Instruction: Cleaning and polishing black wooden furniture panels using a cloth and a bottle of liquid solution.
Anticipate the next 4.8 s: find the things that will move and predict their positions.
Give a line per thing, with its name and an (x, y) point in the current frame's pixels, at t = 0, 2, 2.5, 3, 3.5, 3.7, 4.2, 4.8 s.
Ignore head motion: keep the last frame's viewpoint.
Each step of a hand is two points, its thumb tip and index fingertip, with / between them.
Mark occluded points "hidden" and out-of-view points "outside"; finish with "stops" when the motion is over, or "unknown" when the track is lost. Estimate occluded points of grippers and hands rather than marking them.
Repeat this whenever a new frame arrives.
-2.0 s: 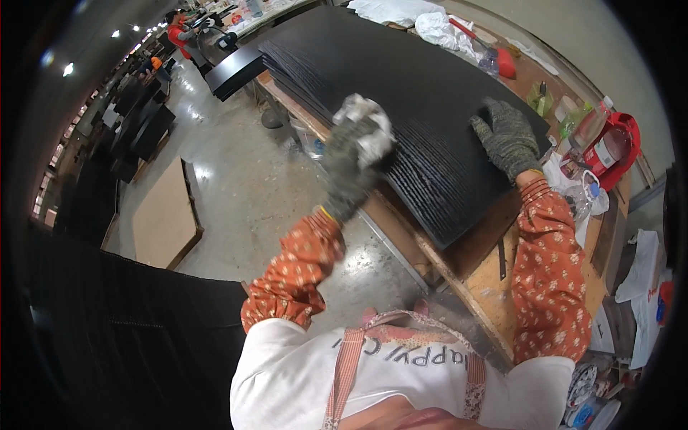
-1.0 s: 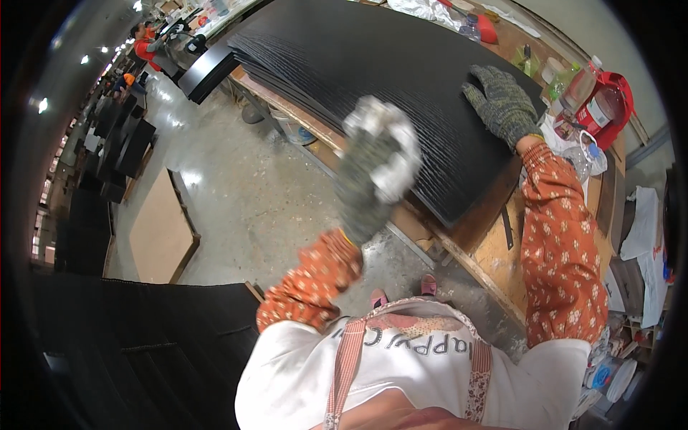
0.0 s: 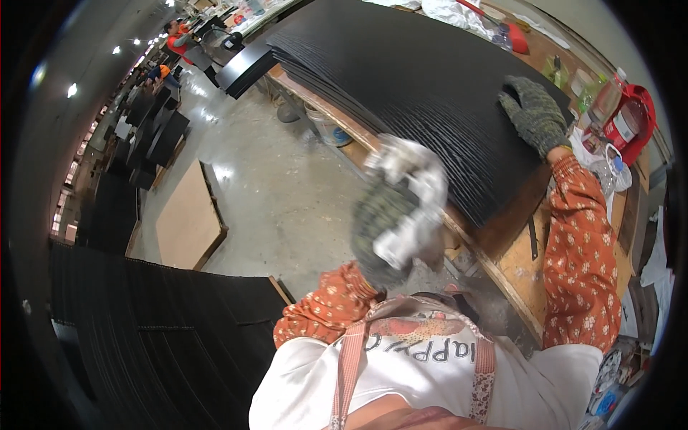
white wiping cloth: (415, 196) (322, 60) (276, 33) (300, 39) (305, 46) (284, 34) (250, 34) (364, 184)
black wood-grain panel: (435, 86) (460, 95) (460, 88) (467, 96) (468, 98) (468, 99) (447, 76) (438, 92)
left hand: (403, 193)/(403, 230) (324, 82)/(322, 60) (281, 42)/(286, 32) (296, 52)/(298, 42) (299, 62)/(301, 46) (284, 45)/(285, 37) (251, 39)/(258, 28) (373, 175)/(410, 155)
right hand: (503, 97)/(511, 78) (588, 154)/(599, 150) (588, 149)/(603, 153) (597, 167)/(612, 173) unknown

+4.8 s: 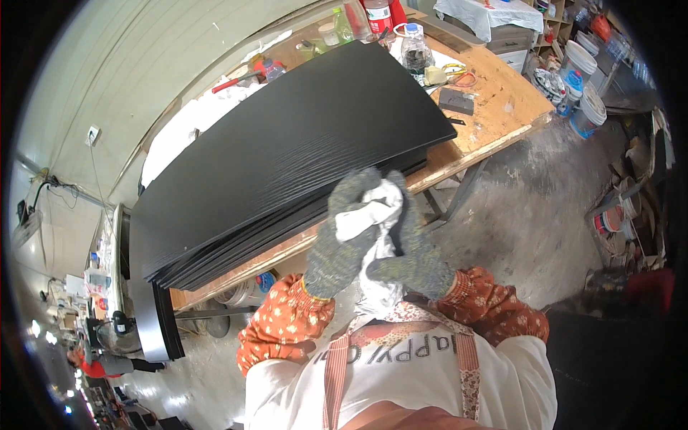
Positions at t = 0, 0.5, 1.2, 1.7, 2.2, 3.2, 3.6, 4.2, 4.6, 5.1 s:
white wiping cloth: (375, 231) (476, 209) (468, 79) (346, 53) (338, 47) (423, 19) (443, 29) (327, 49) (354, 55) (443, 144)
black wood-grain panel: (288, 150) (288, 150) (307, 146) (286, 166) (276, 188) (279, 173) (280, 168) (291, 168) (311, 160) (301, 142)
empty clear plastic bottle: hidden hidden (385, 56) (385, 56) (385, 56) (397, 8) outside hidden hidden hidden
left hand: (375, 214)/(363, 180) (483, 199)/(486, 186) (440, 192)/(434, 181) (375, 259)/(367, 260) (279, 233)/(268, 226) (319, 141)/(298, 139) (311, 141)/(293, 137) (299, 143)/(283, 146) (322, 139)/(303, 137) (338, 123)/(316, 118)
right hand: (383, 254)/(365, 207) (463, 233)/(453, 208) (466, 84)/(467, 63) (361, 57)/(345, 45) (355, 54)/(341, 39) (417, 14)/(415, 8) (448, 11)/(434, 11) (341, 54)/(328, 44) (366, 64)/(349, 46) (434, 129)/(414, 113)

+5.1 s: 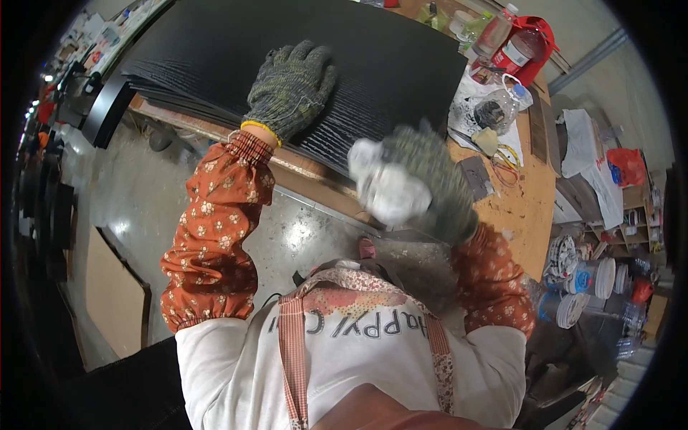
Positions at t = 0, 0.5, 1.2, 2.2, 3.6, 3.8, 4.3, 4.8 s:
white wiping cloth: (387, 185) (396, 163) (434, 44) (209, 298) (157, 127) (161, 128) (185, 104) (146, 85)
black wood-grain panel: (323, 64) (320, 57) (278, 48) (153, 144) (142, 105) (152, 90) (179, 64) (221, 48)
left hand: (332, 70)/(323, 50) (336, 70)/(330, 52) (262, 119)/(224, 116) (124, 265)/(131, 224) (83, 192)/(90, 178) (87, 159)/(96, 144) (142, 65)/(150, 59) (178, 32)/(184, 25)
right hand: (397, 163)/(394, 128) (410, 137)/(381, 132) (435, 59)/(443, 40) (238, 313)/(199, 288) (160, 143)/(155, 112) (165, 141)/(161, 123) (189, 120)/(182, 98) (153, 89)/(147, 78)

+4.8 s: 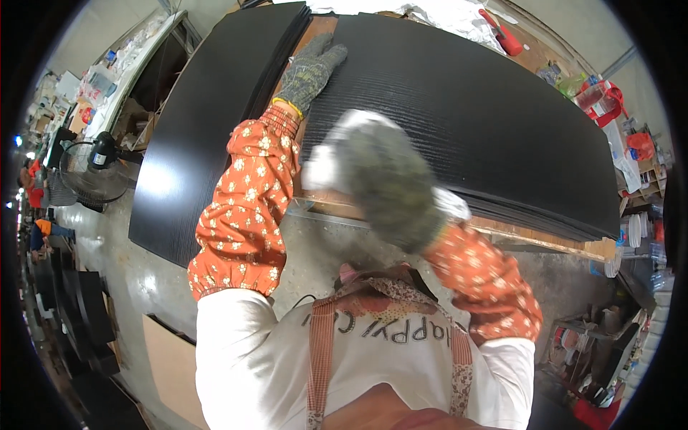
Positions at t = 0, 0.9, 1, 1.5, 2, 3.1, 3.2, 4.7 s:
white wiping cloth: (344, 156) (478, 178) (558, 199) (518, 189) (548, 215) (606, 237) (601, 234) (630, 243)
black wood-grain panel: (457, 107) (462, 117) (474, 120) (474, 129) (520, 142) (527, 166) (528, 167) (537, 155)
left hand: (342, 51)/(324, 39) (339, 47)/(327, 35) (337, 45)/(326, 34) (310, 51)/(304, 37) (486, 60)/(480, 47) (532, 91)/(523, 72) (532, 91)/(522, 72) (560, 96)/(549, 80)
right hand: (364, 164)/(358, 143) (478, 202)/(492, 173) (548, 222)/(561, 193) (512, 204)/(519, 182) (525, 219)/(539, 196) (594, 248)/(607, 235) (592, 247)/(605, 233) (609, 256)/(617, 244)

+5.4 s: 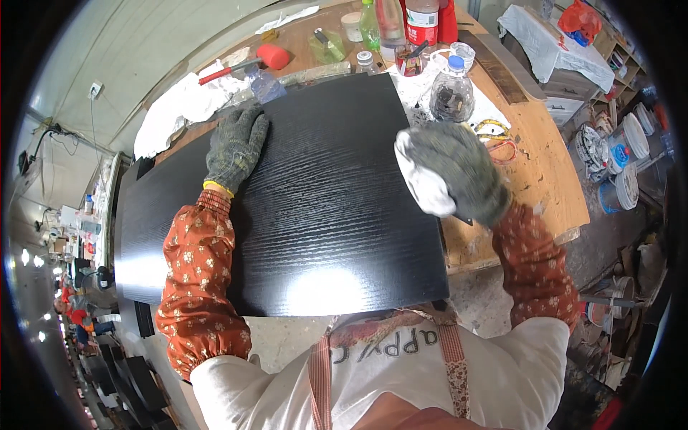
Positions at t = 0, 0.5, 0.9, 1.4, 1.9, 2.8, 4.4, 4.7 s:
white wiping cloth: (424, 177) (419, 180) (409, 154) (437, 273) (457, 246) stops
black wood-grain panel: (285, 210) (283, 204) (283, 203) (279, 202) (286, 198) (281, 195) (275, 198) (283, 198)
gray sanding block: (475, 187) (475, 187) (475, 187) (475, 187) (475, 187) (415, 86) (433, 262) (457, 282)
left hand: (264, 122)/(256, 108) (260, 123)/(253, 109) (261, 123)/(254, 111) (255, 121)/(247, 109) (242, 128)/(250, 110) (259, 122)/(254, 110) (251, 120)/(246, 106) (252, 118)/(247, 106)
right hand: (420, 180)/(408, 148) (424, 180)/(405, 149) (426, 154)/(395, 126) (424, 266)/(417, 237) (433, 239)/(435, 196) (429, 119)/(426, 91) (439, 298)/(456, 272) (452, 293)/(463, 252)

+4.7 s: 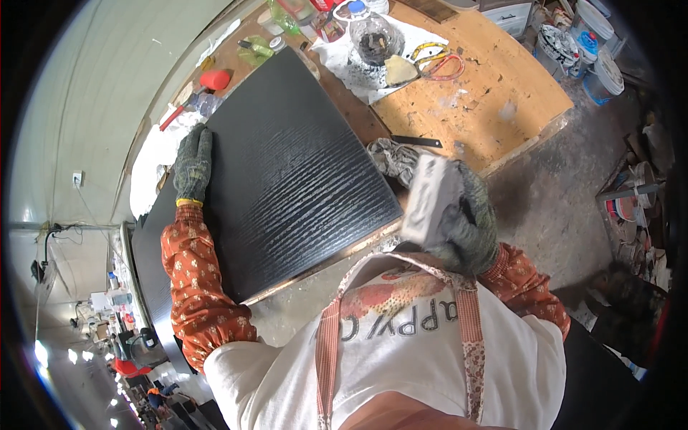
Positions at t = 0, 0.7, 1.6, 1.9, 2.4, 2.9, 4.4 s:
white wiping cloth: (393, 159) (389, 161) (260, 157) (300, 28) (276, 116) (268, 118) (295, 102)
black wood-grain panel: (258, 193) (259, 196) (259, 205) (252, 204) (257, 202) (267, 201) (254, 212)
gray sanding block: (432, 200) (426, 111) stops
thin black scraper blade: (416, 141) (416, 141) (416, 141) (416, 141) (416, 141) (416, 141) (434, 185)
left hand: (203, 137)/(197, 130) (206, 135)/(199, 128) (212, 132)/(203, 127) (211, 134)/(200, 131) (202, 132)/(194, 123) (179, 128)/(184, 109) (266, 139)/(246, 103)
right hand: (432, 214)/(430, 169) (407, 191)/(394, 156) (279, 142)/(258, 130) (298, 26)/(291, 11) (255, 115)/(233, 94) (408, 119)/(396, 104) (460, 192)/(442, 178)

